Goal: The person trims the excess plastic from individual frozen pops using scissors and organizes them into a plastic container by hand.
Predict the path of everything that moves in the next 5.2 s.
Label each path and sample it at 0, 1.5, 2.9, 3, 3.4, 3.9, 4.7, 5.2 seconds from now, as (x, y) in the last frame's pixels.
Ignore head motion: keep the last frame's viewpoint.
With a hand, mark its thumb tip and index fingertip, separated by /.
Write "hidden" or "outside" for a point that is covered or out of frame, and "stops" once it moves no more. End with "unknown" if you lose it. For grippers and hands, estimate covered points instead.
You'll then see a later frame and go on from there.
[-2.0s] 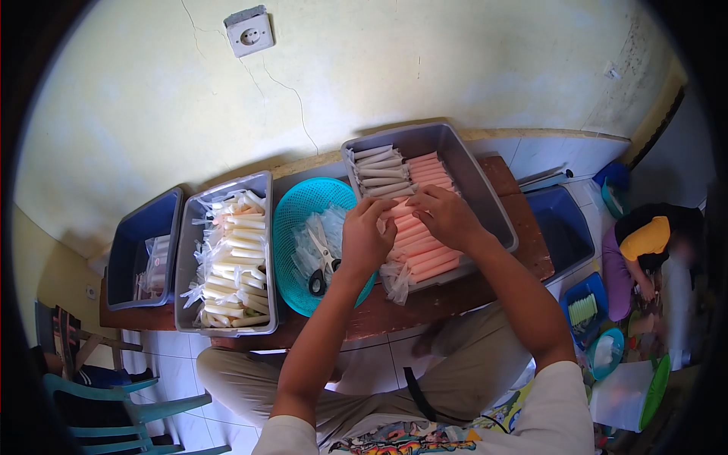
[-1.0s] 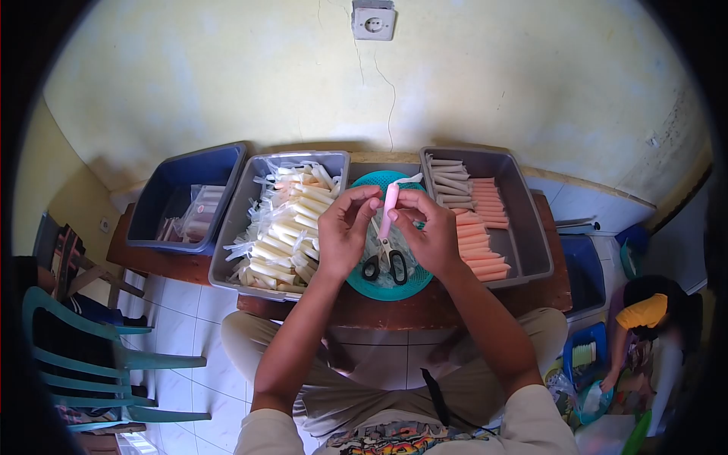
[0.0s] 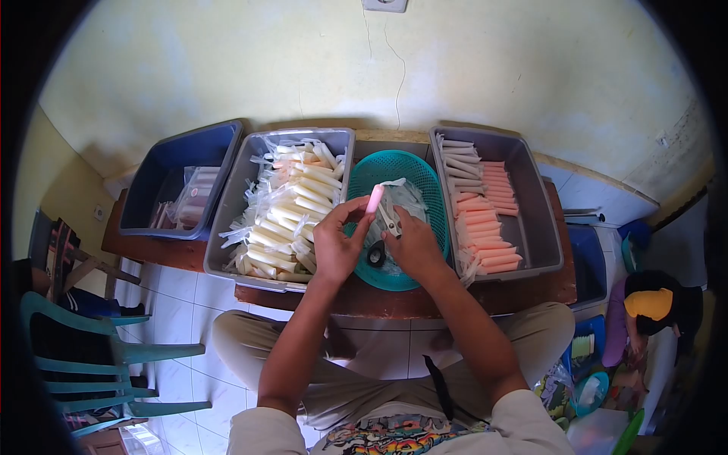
black-handled scissors: (389, 232) (405, 233) stops
pink frozen pop: (373, 202) (347, 184) (376, 207) stops
left hand: (370, 217)/(366, 197) (342, 198)/(343, 176) (363, 218)/(371, 201) (361, 220)/(371, 201) (359, 221)/(371, 203) (360, 218)/(368, 202) (358, 221)/(370, 204) (356, 223)/(371, 205)
right hand: (384, 233)/(397, 210) (391, 269)/(407, 210) (392, 271)/(404, 214) (390, 271)/(404, 214) (386, 272)/(401, 215) stops

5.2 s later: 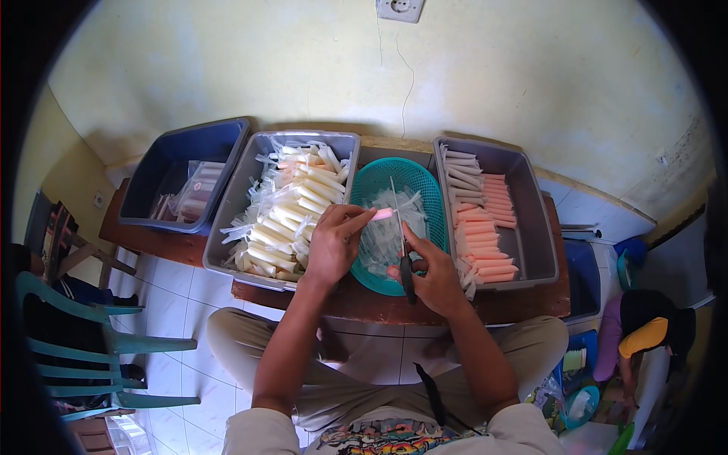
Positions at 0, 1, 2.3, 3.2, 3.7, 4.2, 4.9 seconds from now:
black-handled scissors: (404, 245) (402, 248) (389, 238) (390, 232) (402, 240) stops
pink frozen pop: (379, 214) (376, 214) (370, 212) (373, 211) (409, 212) (484, 214) (508, 222)
left hand: (358, 227)/(374, 210) (352, 227)/(372, 209) (356, 220)/(365, 204) (360, 220)/(367, 203) (407, 223)/(404, 209) (465, 206)/(463, 192) (499, 207)/(501, 203)
right hand: (385, 272)/(403, 222) (386, 274)/(401, 225) (387, 255)/(397, 220) (382, 260)/(396, 229) (415, 245)/(418, 222) (499, 230)/(499, 217) (524, 220)/(520, 216)

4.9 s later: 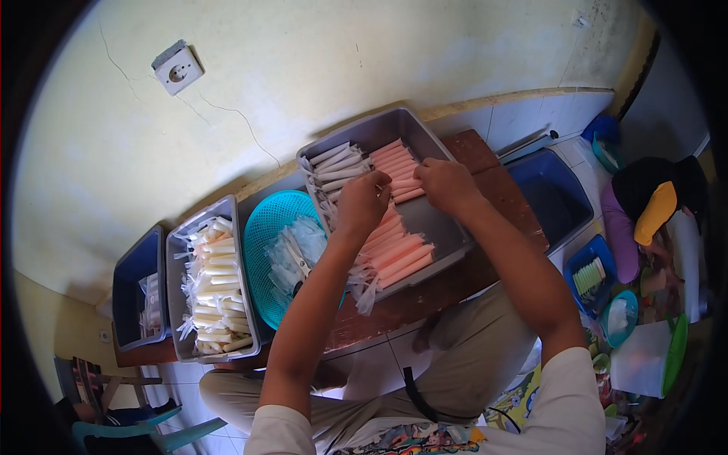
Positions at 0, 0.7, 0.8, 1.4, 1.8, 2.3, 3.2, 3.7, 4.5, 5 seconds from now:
pink frozen pop: hidden hidden hidden hidden hidden hidden (381, 223) (376, 220) (368, 222) (294, 248)
left hand: (386, 186)/(386, 180) (409, 203)/(403, 201) (412, 207)/(405, 204) (416, 211)/(403, 209) (415, 211)/(403, 210) (410, 208)/(404, 207) (365, 233)/(366, 223) (365, 245)/(364, 234) (354, 239)/(355, 225) (287, 254)/(273, 234)
right hand: (427, 181)/(422, 179) (425, 188)/(425, 188) (424, 187)/(424, 187) (425, 188)/(425, 187) (425, 187)/(425, 188) (426, 186)/(425, 188) (394, 224)/(390, 211) (392, 230)/(387, 223) (385, 221)/(379, 209) (307, 254)/(298, 241)

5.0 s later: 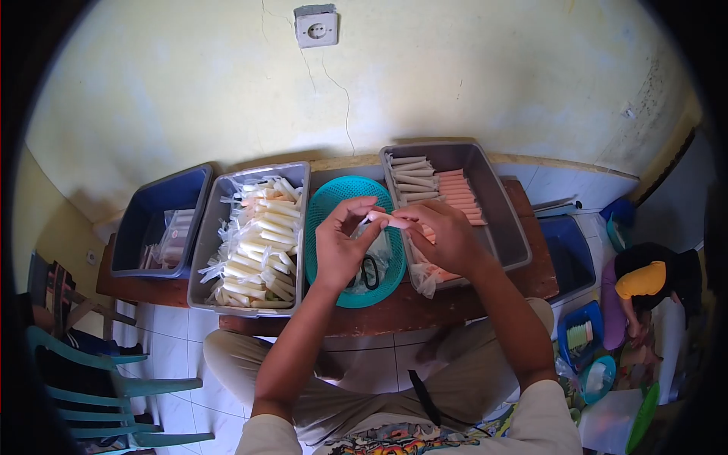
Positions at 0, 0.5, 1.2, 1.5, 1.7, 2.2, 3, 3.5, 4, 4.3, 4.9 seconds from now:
black-handled scissors: (366, 260) (366, 260) (366, 260) (366, 260) (366, 260) (354, 251) (365, 245) (362, 256) stops
pink frozen pop: (392, 221) (344, 229) (342, 232) (338, 232) (331, 231) (331, 234) (306, 214) (321, 229) (328, 233) stops
left hand: (383, 224)/(377, 203) (332, 227)/(329, 216) (336, 248)/(334, 233) (332, 246)/(329, 233) (326, 246)/(322, 231) (325, 249)/(323, 232) (301, 228)/(299, 211) (316, 239)/(315, 223) (321, 245)/(321, 229) stops
right hand: (406, 228)/(402, 215) (342, 231)/(342, 194) (350, 218)/(347, 216) (349, 219)/(348, 216) (349, 241)/(354, 229) (353, 269)/(360, 251) (364, 280)/(364, 229) (366, 295)/(359, 241) (360, 292)/(359, 243) (359, 290)/(360, 242) (350, 294)/(362, 244)

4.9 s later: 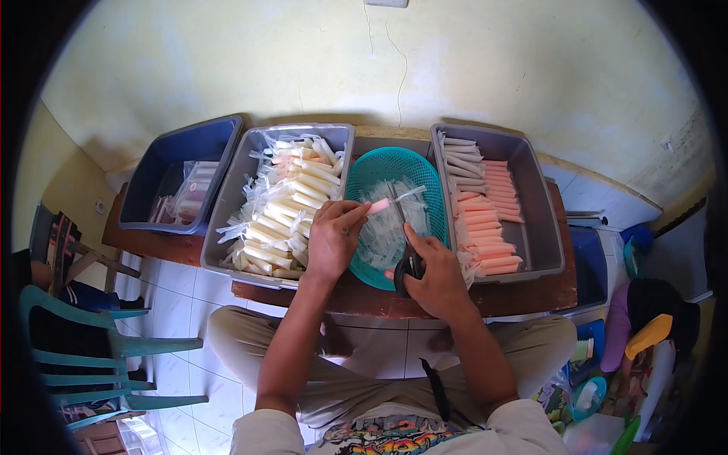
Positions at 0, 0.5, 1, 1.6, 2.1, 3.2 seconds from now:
black-handled scissors: (406, 237) (406, 236) (402, 223) (391, 232) (384, 236) (404, 252)
pink frozen pop: (375, 207) (374, 206) (374, 205) (375, 205) (376, 206) (399, 219)
right hand: (390, 276)/(409, 223) (389, 274)/(409, 222) (392, 252)/(408, 208) (391, 242)/(401, 213) (382, 249)/(394, 215) (401, 237)/(409, 225)

